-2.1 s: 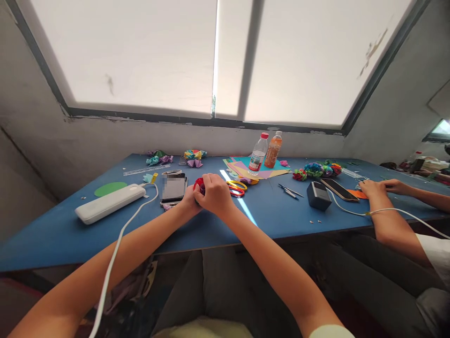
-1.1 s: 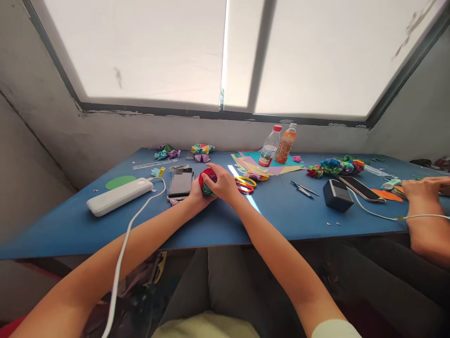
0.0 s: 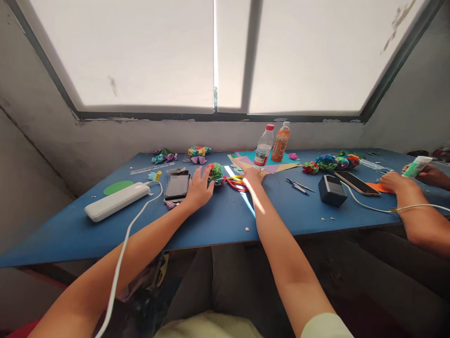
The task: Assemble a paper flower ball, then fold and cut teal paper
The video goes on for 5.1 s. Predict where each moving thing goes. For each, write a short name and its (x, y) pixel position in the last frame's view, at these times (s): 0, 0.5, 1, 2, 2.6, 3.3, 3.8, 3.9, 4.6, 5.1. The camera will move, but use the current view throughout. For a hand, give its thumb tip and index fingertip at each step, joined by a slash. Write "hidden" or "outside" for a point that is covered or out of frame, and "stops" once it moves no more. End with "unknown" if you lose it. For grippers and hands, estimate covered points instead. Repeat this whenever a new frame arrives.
multicolored paper flower ball: (214, 175) (207, 179) (201, 177) stops
small zip bag of purple clay: hidden (221, 166) (211, 170) (212, 186) (212, 193) (216, 193) (212, 190) stops
left hand: (215, 183)/(212, 170) (212, 174)/(215, 173) (211, 173)/(214, 173) (217, 174)/(215, 179) (221, 179)/(221, 181) (221, 184)/(219, 186) (219, 177)/(215, 184) (218, 177)/(215, 183) (217, 177)/(215, 184) (218, 178)/(218, 180)

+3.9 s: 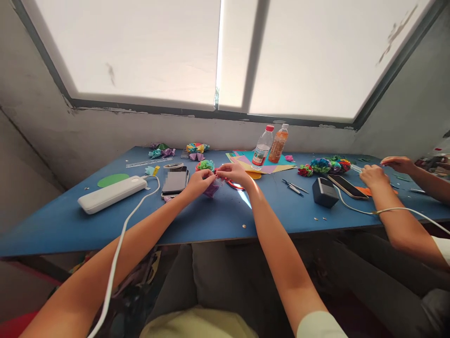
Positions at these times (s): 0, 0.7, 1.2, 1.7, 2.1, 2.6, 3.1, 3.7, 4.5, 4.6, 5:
multicolored paper flower ball: (205, 170) (205, 170) (205, 170) (200, 166) (197, 157) stops
small zip bag of purple clay: (212, 186) (211, 187) (213, 186) (209, 185) (209, 188) (207, 189) (210, 189) (210, 183) (214, 178) (212, 179) (213, 171)
left hand: (218, 174)/(214, 180) (217, 173)/(214, 181) (218, 174)/(217, 177) (219, 177)/(215, 183) (218, 179)/(214, 186) (222, 179)/(218, 187) (219, 179)/(217, 185) (216, 174)/(215, 179) (211, 170)/(211, 172) (210, 170)/(210, 170) (209, 168)/(209, 167)
right hand: (215, 174)/(216, 175) (215, 177)/(218, 182) (218, 177)/(218, 180) (217, 182)/(216, 183) (216, 184)/(218, 185) (219, 185)/(217, 187) (217, 182)/(218, 185) (217, 177)/(217, 180) (217, 173)/(216, 176) (214, 176)/(215, 176) (211, 175)/(212, 174)

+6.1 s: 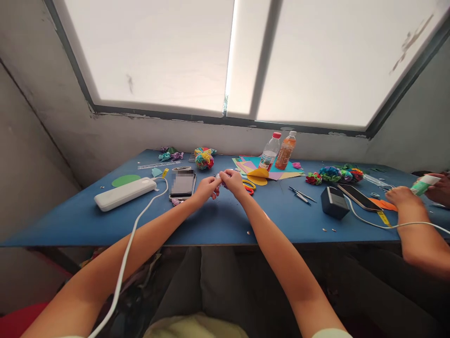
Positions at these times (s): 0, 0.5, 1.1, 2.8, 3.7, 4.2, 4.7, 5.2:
small zip bag of purple clay: (217, 183) (221, 184) (220, 183) (218, 185) (222, 175) (228, 181) (226, 186) (225, 180)
left hand: (223, 178)/(223, 180) (229, 181)/(223, 189) (227, 183)/(225, 190) (227, 185)/(227, 187) (220, 177)/(215, 182) (223, 180)/(215, 187) (222, 182)/(215, 191) (221, 184)/(217, 181)

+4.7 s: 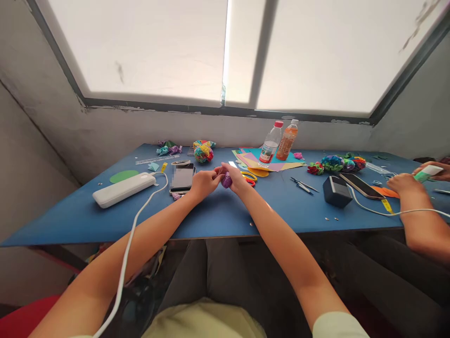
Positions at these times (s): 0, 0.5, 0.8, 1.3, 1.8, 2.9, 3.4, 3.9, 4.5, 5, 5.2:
small zip bag of purple clay: (226, 179) (226, 173) (227, 174) (227, 174) (216, 167) (217, 169) (223, 170) (223, 182) (231, 176) stops
left hand: (223, 176)/(216, 185) (222, 178)/(218, 175) (227, 182)/(223, 180) (230, 185)/(226, 184) (219, 169)/(215, 175) (215, 166)/(215, 168) (219, 168)/(215, 173) (224, 178)/(219, 181) (224, 176)/(219, 184) (227, 180)/(221, 188) (228, 181)/(223, 188)

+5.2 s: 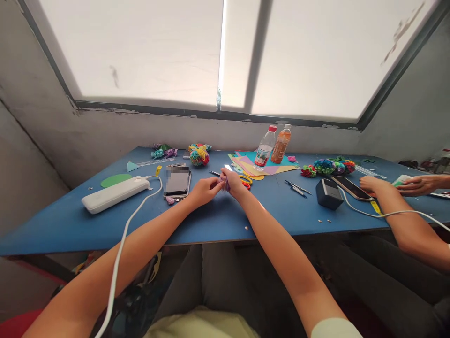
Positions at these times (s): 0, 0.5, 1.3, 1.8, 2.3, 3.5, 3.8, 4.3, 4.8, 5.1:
small zip bag of purple clay: (225, 182) (213, 176) (207, 168) (213, 176) (210, 176) (210, 174) (210, 177) (214, 195) (212, 195) (215, 200)
left hand: (224, 184)/(219, 191) (210, 171)/(212, 180) (201, 164)/(205, 165) (212, 174)/(209, 181) (212, 175)/(208, 179) (207, 179)/(212, 172) (210, 183)/(209, 177) (214, 190)/(210, 189) (187, 166)/(191, 169) (189, 166)/(193, 168)
right hand: (218, 167)/(215, 174) (213, 166)/(214, 174) (212, 168)/(213, 165) (214, 170)/(211, 176) (209, 178)/(209, 179) (215, 177)/(213, 175) (212, 180)/(211, 177) (211, 177)/(206, 176) (206, 180)/(205, 177) (207, 186)/(206, 181)

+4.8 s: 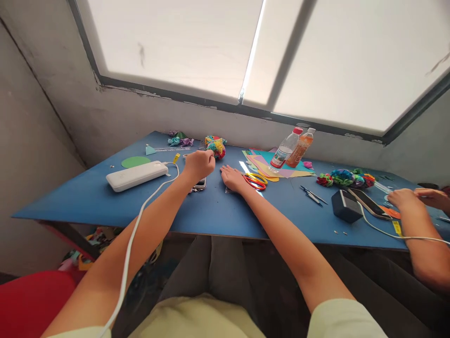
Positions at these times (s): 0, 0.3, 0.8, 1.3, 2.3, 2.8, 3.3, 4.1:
small zip bag of purple clay: (229, 189) (232, 194) (234, 186) (236, 182) (234, 181) (239, 175) stops
left hand: (208, 157)/(210, 160) (210, 157)/(212, 160) (222, 170)/(222, 173) (230, 187)/(235, 185) (222, 190)/(233, 185) (233, 184)/(235, 180) (235, 180)/(231, 190) (240, 176)/(234, 187)
right hand: (223, 174)/(220, 169) (223, 179)/(221, 173) (231, 162)/(224, 162) (241, 184)/(234, 181) (244, 183)/(234, 176) (241, 181)/(236, 183) (237, 182)/(244, 197) (238, 179)/(243, 192)

